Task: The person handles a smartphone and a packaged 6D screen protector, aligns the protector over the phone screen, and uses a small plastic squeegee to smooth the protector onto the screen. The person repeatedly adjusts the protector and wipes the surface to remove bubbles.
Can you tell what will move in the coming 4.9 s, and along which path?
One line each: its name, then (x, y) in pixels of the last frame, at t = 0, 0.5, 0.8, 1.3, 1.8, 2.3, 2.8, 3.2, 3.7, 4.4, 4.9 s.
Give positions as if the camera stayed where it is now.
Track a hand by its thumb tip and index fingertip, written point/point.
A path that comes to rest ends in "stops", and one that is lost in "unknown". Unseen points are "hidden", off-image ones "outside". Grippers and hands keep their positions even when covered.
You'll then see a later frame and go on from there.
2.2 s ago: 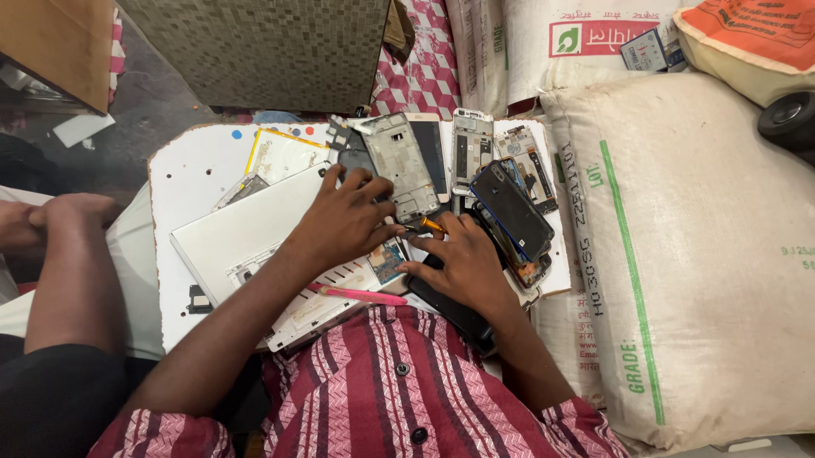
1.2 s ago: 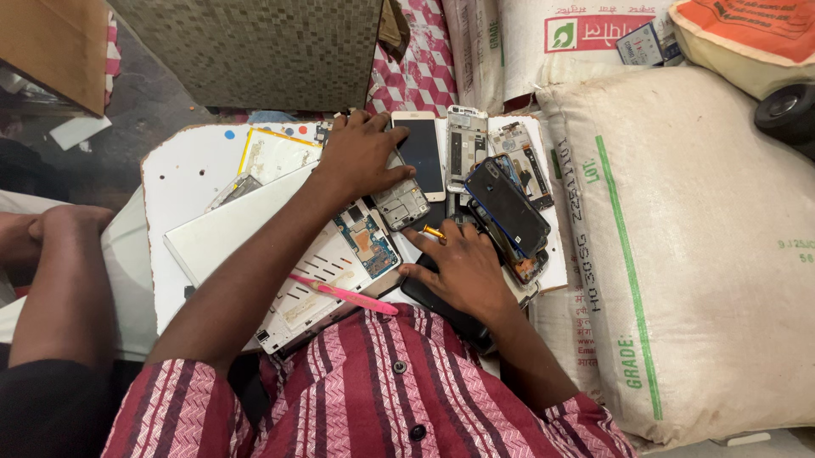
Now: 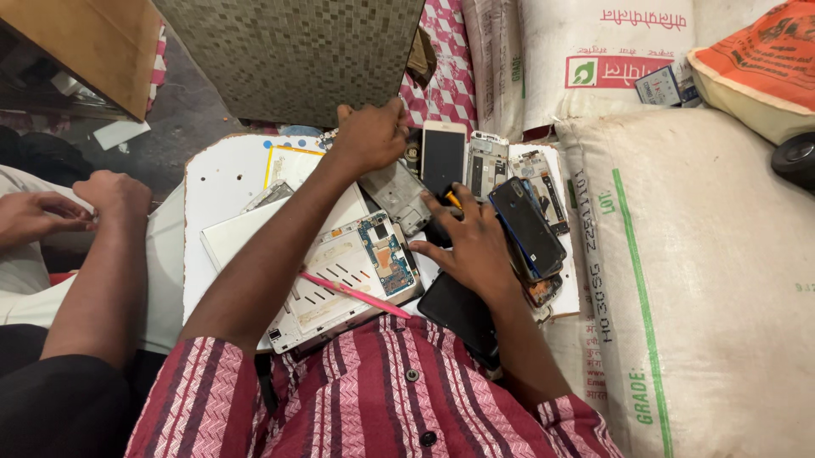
dark screen protector pack with gold emblem: hidden hidden hidden hidden (300, 73) outside outside outside hidden hidden hidden
small orange screwdriver: (452, 198) (456, 223) (521, 278) (501, 223) (375, 204) (400, 216) (403, 206) (416, 210) (447, 207) (430, 211) (429, 224)
left hand: (400, 130)/(398, 119) (420, 135)/(411, 108) (515, 170)/(507, 159) (465, 155)/(482, 137) (236, 38)/(238, 2) outside outside outside unknown
right hand: (411, 247)/(426, 195) (427, 269)/(437, 224) (482, 310)/(498, 266) (456, 251)/(473, 212) (342, 250)/(351, 206) (366, 254)/(379, 214) (369, 243)/(382, 203) (383, 247)/(396, 207) (406, 244)/(419, 208) (417, 241)/(415, 218) (414, 255)/(412, 227)

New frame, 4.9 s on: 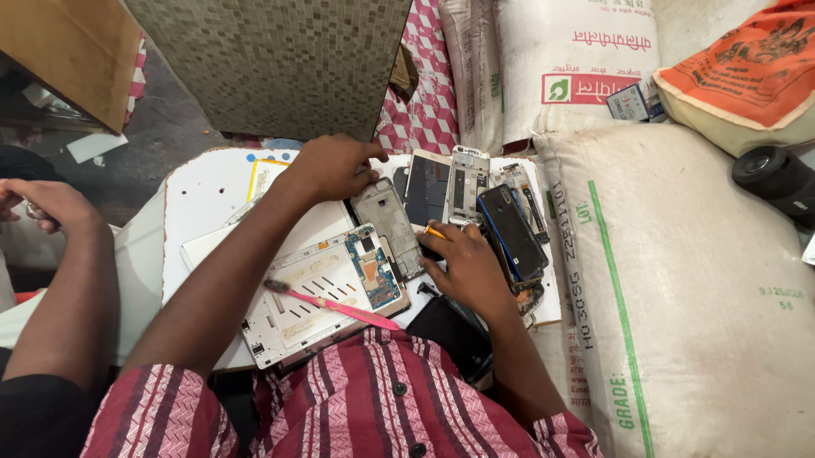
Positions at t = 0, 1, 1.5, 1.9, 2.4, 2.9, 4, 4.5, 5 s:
gold smartphone: (427, 190) (425, 161) (371, 154) (343, 182) (333, 212) (362, 269) (363, 282) (362, 293) (360, 285)
black 6D screen protector sheet: hidden (430, 217) (430, 217) (430, 217) (430, 217) (409, 203) (404, 210) (413, 215) (394, 208)
small orange screwdriver: (437, 233) (483, 256) (457, 270) (449, 242) (443, 223) (439, 146) (454, 144) (509, 154) (491, 171)
black phone back cover: (448, 333) (448, 333) (440, 312) (417, 281) (388, 314) stops
left hand: (376, 175)/(381, 158) (429, 143)/(416, 117) (369, 101)/(381, 104) (316, 126)/(336, 131) (297, 181)/(327, 163) (313, 211)/(381, 214) (333, 225)/(390, 219) (343, 269)/(388, 215) (357, 255)/(391, 245)
right hand: (423, 263)/(421, 236) (454, 295)/(461, 263) (440, 308)/(441, 270) (422, 275)/(426, 238) (413, 254)/(418, 231) (401, 186)/(425, 148) (422, 170)/(433, 113) (474, 172)/(501, 114) (482, 181)/(478, 155)

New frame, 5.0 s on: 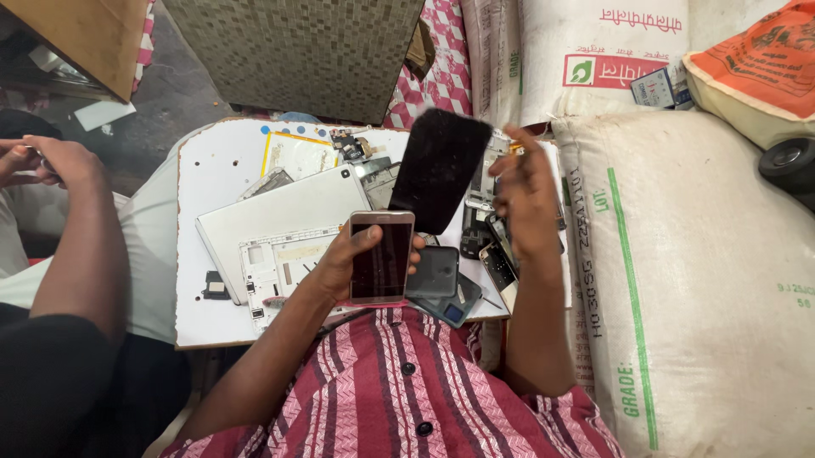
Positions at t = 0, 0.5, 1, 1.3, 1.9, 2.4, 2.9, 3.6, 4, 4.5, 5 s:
black 6D screen protector sheet: (439, 170) (439, 169) (447, 174) (486, 183) (484, 208) (498, 208) (484, 221) (460, 246) (443, 278) (449, 282) (445, 286)
small orange screwdriver: (516, 150) hidden hidden hidden hidden hidden hidden (434, 213) stops
left hand: (376, 229)/(408, 222) (342, 201)/(411, 216) (348, 199)/(414, 220) (353, 199)/(413, 208) (362, 204)/(418, 208) (365, 209)/(420, 208) (358, 208)/(419, 208) (355, 207)/(418, 207) (356, 210)/(418, 214) (362, 206)/(421, 216) (364, 210)/(419, 217)
right hand: (507, 160)/(503, 133) (443, 219)/(444, 207) (450, 229)/(451, 203) (448, 219)/(446, 222) (452, 218)/(449, 218) (431, 229)/(433, 223) (430, 229)/(431, 224) (426, 231)/(427, 216) (415, 241)/(420, 218) (416, 245)/(422, 220) (419, 251)/(420, 222)

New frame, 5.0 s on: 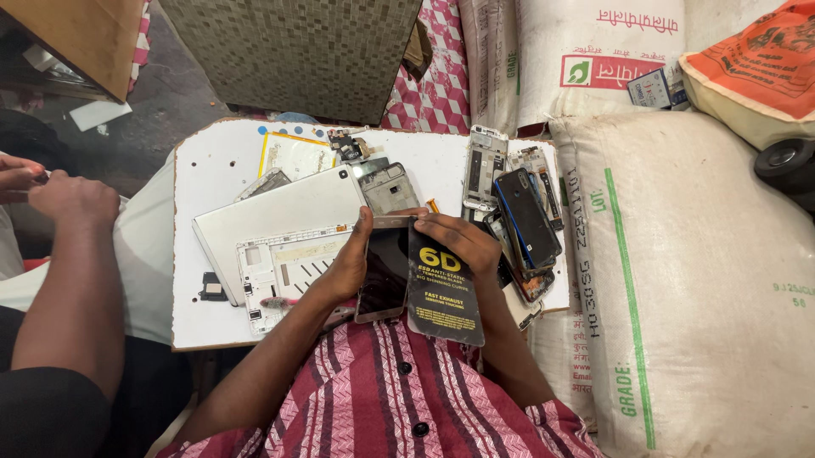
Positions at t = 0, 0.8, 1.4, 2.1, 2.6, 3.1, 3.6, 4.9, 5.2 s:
gold smartphone: (385, 267) (386, 267) (369, 247) (368, 239) (369, 240) (370, 241) (373, 241) stops
black 6D screen protector sheet: (443, 282) (467, 259) (480, 224) (486, 228) (482, 242) (482, 239) (458, 259) (448, 279) (450, 265)
left hand: (362, 208)/(418, 215) (360, 203)/(421, 213) (307, 190)/(378, 175) (297, 210)/(370, 176) (290, 201)/(390, 186) (294, 204)/(384, 187) (317, 220)/(381, 190) (355, 246)/(386, 193) (361, 249)/(389, 196)
right hand: (418, 249)/(418, 219) (425, 232)/(426, 218) (426, 254)/(427, 235) (427, 259)/(428, 258) (425, 259)/(426, 256) (425, 258)/(427, 254) (423, 255)/(429, 248) (419, 252)/(426, 240) (416, 249)/(424, 236)

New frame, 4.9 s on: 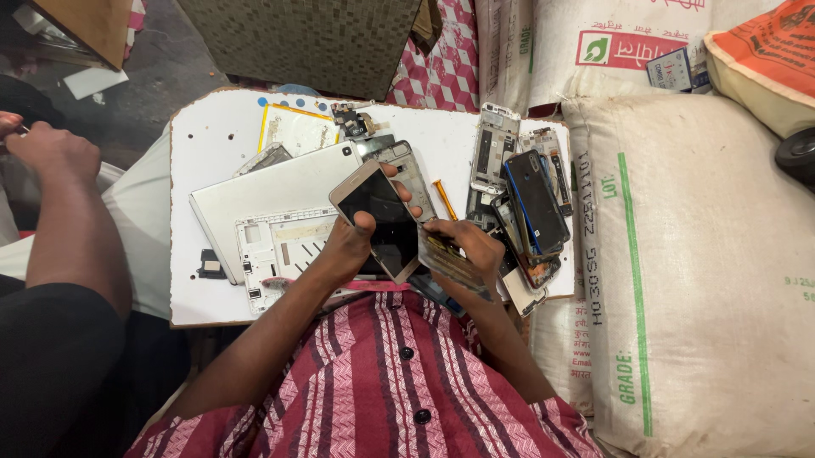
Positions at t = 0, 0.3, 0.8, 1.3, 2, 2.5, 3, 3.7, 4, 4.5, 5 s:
black 6D screen protector sheet: (453, 263) (456, 250) (476, 239) (453, 258) (454, 261) (447, 266) (431, 275) (421, 280) (428, 280) (459, 270) (539, 242)
left hand: (359, 226)/(392, 172) (365, 230)/(396, 175) (363, 230)/(398, 177) (370, 235)/(401, 181) (372, 236)/(400, 180) (381, 240)/(408, 182) (380, 247)/(406, 181) (379, 244)/(402, 180) (379, 244)/(401, 179) (383, 244)/(408, 183) (351, 242)/(393, 173)
right hand: (424, 235)/(432, 222) (422, 231)/(430, 219) (426, 227)/(432, 218) (418, 230)/(429, 216) (409, 254)/(429, 220) (407, 247)/(428, 217) (410, 245)/(426, 218) (414, 242)/(425, 223) (418, 237)/(426, 223) (429, 225)/(436, 218) (468, 213)/(470, 204)

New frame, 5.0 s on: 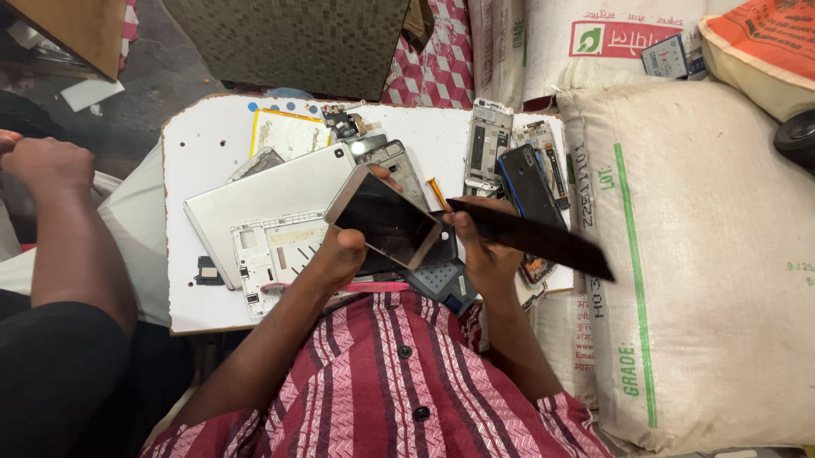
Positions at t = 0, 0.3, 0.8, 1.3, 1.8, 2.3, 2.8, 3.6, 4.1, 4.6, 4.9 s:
gold smartphone: (385, 218) (386, 213) (426, 258) (397, 241) (387, 251) (389, 250) (394, 244) (394, 246) (394, 245) (390, 244) (386, 243)
black 6D screen protector sheet: (532, 238) (535, 197) (525, 160) (525, 184) (488, 210) (489, 214) (490, 213) (480, 235) (472, 254) (461, 267) (458, 275)
left hand: (343, 245)/(385, 175) (352, 248)/(373, 163) (362, 200)/(431, 208) (380, 198)/(431, 206) (388, 206)/(429, 194) (388, 209)/(421, 189) (388, 208)/(415, 181) (387, 208)/(405, 176) (381, 207)/(398, 175) stops
right hand: (461, 211)/(462, 203) (473, 212)/(468, 203) (459, 193)/(471, 179) (455, 206)/(460, 198) (415, 221)/(420, 212) (409, 228)/(419, 218) (411, 228)/(417, 220) (408, 238)/(413, 221) (405, 249)/(408, 231) (401, 265)/(402, 247) (395, 277)/(394, 266)

